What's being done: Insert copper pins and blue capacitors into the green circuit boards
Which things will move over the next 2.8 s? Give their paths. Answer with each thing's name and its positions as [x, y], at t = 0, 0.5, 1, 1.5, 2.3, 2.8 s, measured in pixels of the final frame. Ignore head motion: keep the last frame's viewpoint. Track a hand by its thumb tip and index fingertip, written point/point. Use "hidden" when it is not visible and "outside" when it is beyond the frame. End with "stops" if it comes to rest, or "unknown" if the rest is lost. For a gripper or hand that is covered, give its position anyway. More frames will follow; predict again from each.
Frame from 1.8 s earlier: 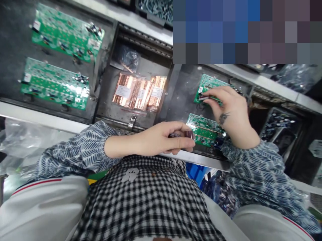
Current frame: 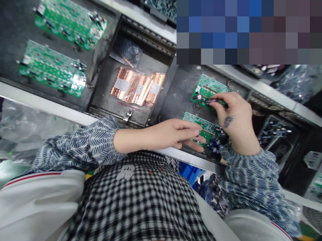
black tray with two green circuit boards: [50, 47] [50, 47] [50, 47] [42, 36] [104, 64] [115, 69]
maroon capacitor: hidden [192, 126] [225, 107] [224, 106] [223, 106] [228, 108]
left hand: [202, 131]/[207, 132] [202, 117]/[192, 128] [123, 114]/[124, 94] [89, 103]/[83, 90] [137, 134]/[141, 124] [148, 138]/[151, 128]
right hand: [212, 99]/[205, 99] [204, 104]/[203, 98] [220, 108]/[221, 106] [221, 105]/[213, 103] [220, 104]/[217, 108] [223, 108]/[224, 111]

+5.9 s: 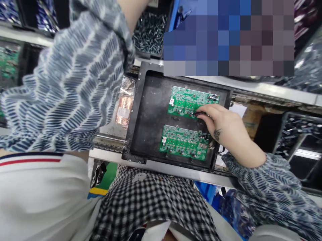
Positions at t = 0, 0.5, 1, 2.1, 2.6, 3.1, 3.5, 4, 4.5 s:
right hand: [198, 115]/[193, 113] [194, 116]/[194, 112] [240, 112]/[238, 112] [220, 103]/[222, 92] [217, 102]/[216, 97] [215, 138]/[214, 137] [214, 144]/[213, 145] [211, 142]/[210, 145] [209, 142]/[208, 142]

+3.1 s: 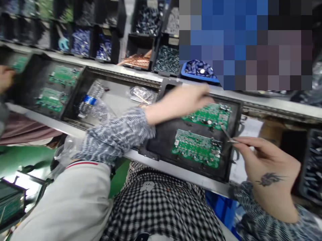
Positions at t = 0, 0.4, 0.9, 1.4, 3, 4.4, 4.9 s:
bunch of copper strips: hidden hidden hidden hidden hidden [139, 58] [187, 80]
right hand: [227, 140]/[227, 139] [228, 150]/[226, 151] [224, 148]/[223, 152] [222, 148]/[221, 149] [232, 113]/[231, 109] [227, 156]/[227, 156] [226, 147]/[223, 147]

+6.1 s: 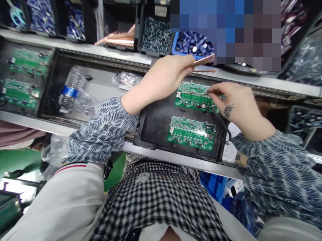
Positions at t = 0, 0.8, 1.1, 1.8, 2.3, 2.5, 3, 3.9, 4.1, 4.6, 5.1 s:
bunch of copper strips: [200, 63] [207, 70] [193, 75] [185, 67] [217, 57] [216, 52] [204, 84] [172, 102] [182, 110] [141, 31] hidden
copper strip: hidden hidden hidden hidden hidden hidden [217, 99] [185, 127] [184, 127] [190, 129] [190, 129]
left hand: [190, 71]/[190, 78] [190, 83]/[193, 82] [185, 81]/[188, 85] [180, 78]/[183, 80] [214, 70]/[216, 80] [202, 78]/[204, 80] [197, 102]/[202, 99] [160, 112]/[163, 112] [165, 119]/[169, 115] [124, 55]/[127, 43] [192, 35]/[189, 18]
right hand: [209, 95]/[204, 95] [199, 94]/[194, 87] [203, 101]/[197, 102] [200, 105]/[193, 105] [202, 105]/[192, 106] [201, 106]/[192, 105] [210, 105]/[206, 98] [189, 131]/[181, 129] [187, 131]/[180, 127] [199, 142]/[190, 139] [207, 135]/[202, 131]

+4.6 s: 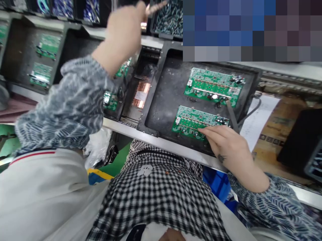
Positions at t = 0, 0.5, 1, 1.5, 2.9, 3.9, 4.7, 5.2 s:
handful of blue capacitors: hidden hidden hidden outside [232, 129] [228, 116] [233, 114] [226, 121]
blue capacitor: hidden hidden hidden hidden hidden [245, 109] [240, 102] [238, 101]
left hand: [135, 37]/[139, 23] [213, 12]/outside [247, 19]/outside outside [252, 122]/[267, 125] [241, 100]/[242, 113] [274, 120]/[241, 122] [242, 134]/[229, 125]
right hand: [206, 134]/[197, 131] [216, 128]/[211, 123] [231, 122]/[229, 124] [213, 120]/[224, 99] [250, 91]/[240, 89] [246, 104]/[243, 92] [240, 102]/[237, 104] [230, 128]/[228, 123]

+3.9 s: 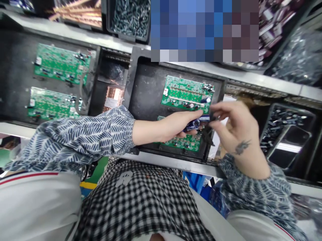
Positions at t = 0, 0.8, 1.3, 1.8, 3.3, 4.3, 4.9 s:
handful of blue capacitors: [194, 125] [197, 126] [193, 131] [196, 126] [180, 143] [166, 168] [171, 173]
blue capacitor: [206, 118] [204, 108] stops
blue capacitor: hidden hidden hidden hidden hidden [203, 143] [196, 140]
left hand: [203, 110]/[204, 122] [227, 135]/[203, 133] [206, 143]/[196, 134] [211, 131]/[204, 128] [196, 156]/[193, 153] [179, 162]/[182, 165] [190, 163]/[183, 168]
right hand: [206, 115]/[204, 103] [204, 109]/[202, 110] [195, 139]/[193, 133] [211, 103]/[207, 101] [212, 113]/[213, 109] [201, 145]/[202, 142] [196, 142]/[197, 140]

